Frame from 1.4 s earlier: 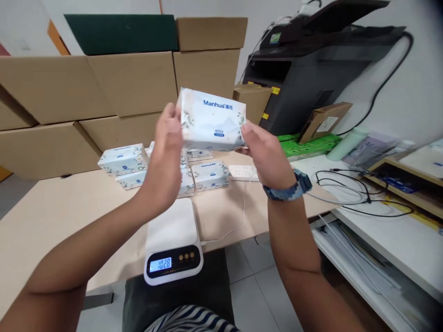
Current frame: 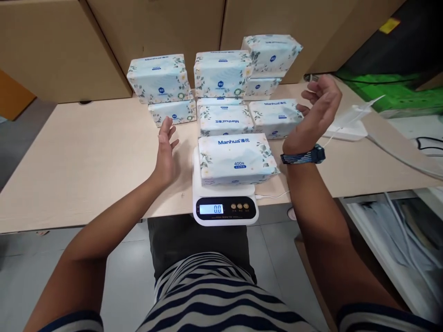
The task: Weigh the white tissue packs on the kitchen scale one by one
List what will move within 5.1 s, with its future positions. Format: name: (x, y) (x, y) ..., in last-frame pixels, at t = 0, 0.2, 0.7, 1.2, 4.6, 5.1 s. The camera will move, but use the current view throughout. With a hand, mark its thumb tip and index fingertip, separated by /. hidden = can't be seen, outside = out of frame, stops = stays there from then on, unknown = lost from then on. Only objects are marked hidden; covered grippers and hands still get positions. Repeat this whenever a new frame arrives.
white floral tissue pack: (271, 54) (271, 54) (271, 54) (271, 54) (230, 156) (236, 157)
left hand: (155, 132)/(172, 112) (155, 134)/(173, 113) (157, 137)/(173, 116) (155, 136)/(169, 113) (187, 160)/(195, 148) (164, 130)/(174, 133)
right hand: (334, 96)/(316, 78) (335, 96)/(310, 82) (347, 94)/(311, 83) (347, 90)/(309, 84) (269, 160)/(261, 136) (309, 74)/(287, 61)

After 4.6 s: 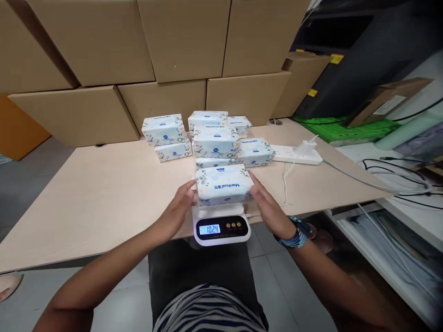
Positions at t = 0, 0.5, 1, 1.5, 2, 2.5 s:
white floral tissue pack: (223, 184) (227, 184) (227, 184) (227, 184) (227, 184) (233, 175)
left hand: (190, 187)/(195, 179) (171, 166)/(178, 168) (173, 165)/(179, 170) (172, 166)/(177, 170) (169, 165)/(174, 168) (221, 186)/(206, 162)
right hand: (250, 184)/(245, 167) (265, 130)/(252, 120) (304, 135)/(325, 114) (295, 136)/(307, 119) (292, 134)/(300, 118) (271, 176)/(245, 162)

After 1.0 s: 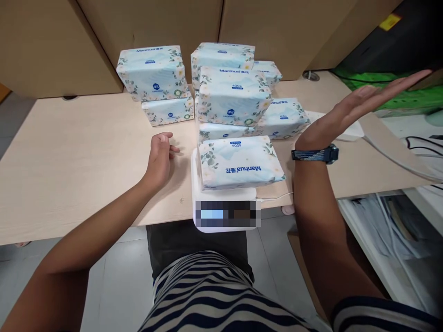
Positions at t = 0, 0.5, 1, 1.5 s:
white floral tissue pack: (239, 162) (239, 162) (239, 162) (252, 151)
left hand: (164, 131)/(172, 138) (161, 131)/(169, 137) (157, 131)/(165, 135) (240, 173)/(212, 128)
right hand: (367, 92)/(416, 54) (355, 92)/(381, 63) (357, 88)/(374, 58) (318, 160)/(272, 132)

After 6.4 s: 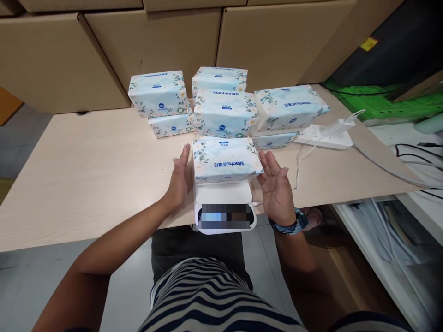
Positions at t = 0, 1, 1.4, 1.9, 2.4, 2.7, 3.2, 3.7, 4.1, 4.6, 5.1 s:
white floral tissue pack: (224, 113) (224, 113) (224, 113) (224, 113) (215, 119) (217, 119) (217, 120) (218, 122) (225, 116) stops
white floral tissue pack: (226, 159) (226, 159) (193, 173) (147, 173) (168, 151) (170, 142) (170, 139) (170, 139) (165, 137) stops
right hand: (286, 168)/(267, 145) (279, 168)/(272, 148) (220, 210)/(227, 159) (160, 177)/(166, 154) (207, 133)/(204, 117) (200, 134)/(197, 107) (203, 132)/(194, 111) (199, 139)/(192, 120) (260, 120)/(263, 85) (256, 120)/(255, 103) (181, 153)/(185, 131)

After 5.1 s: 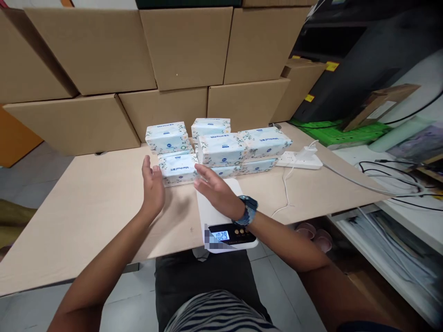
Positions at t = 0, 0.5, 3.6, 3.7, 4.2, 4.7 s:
white floral tissue pack: (178, 169) (174, 172) (231, 190) stops
left hand: (158, 164)/(149, 154) (161, 174)/(160, 167) unknown
right hand: (193, 179)/(193, 163) (171, 173)/(184, 162) (285, 211)/(275, 186) (288, 211)/(277, 186) (290, 208)/(279, 185) (290, 203)/(278, 183)

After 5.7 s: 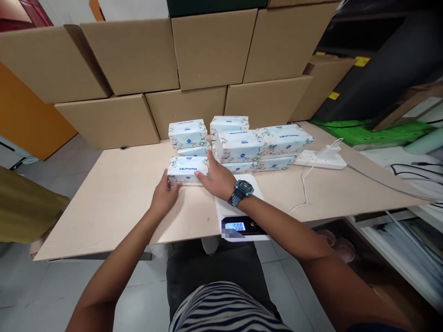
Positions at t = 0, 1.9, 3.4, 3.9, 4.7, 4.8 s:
white floral tissue pack: (188, 134) (184, 135) (249, 170) (247, 179) stops
left hand: (179, 182)/(171, 167) (151, 132)/(156, 131) (213, 206)/(218, 168) (193, 198)/(209, 175) (189, 193)/(207, 171) (189, 193)/(207, 171)
right hand: (195, 171)/(207, 150) (205, 123)/(207, 122) (279, 202)/(284, 176) (300, 198)/(294, 179) unknown

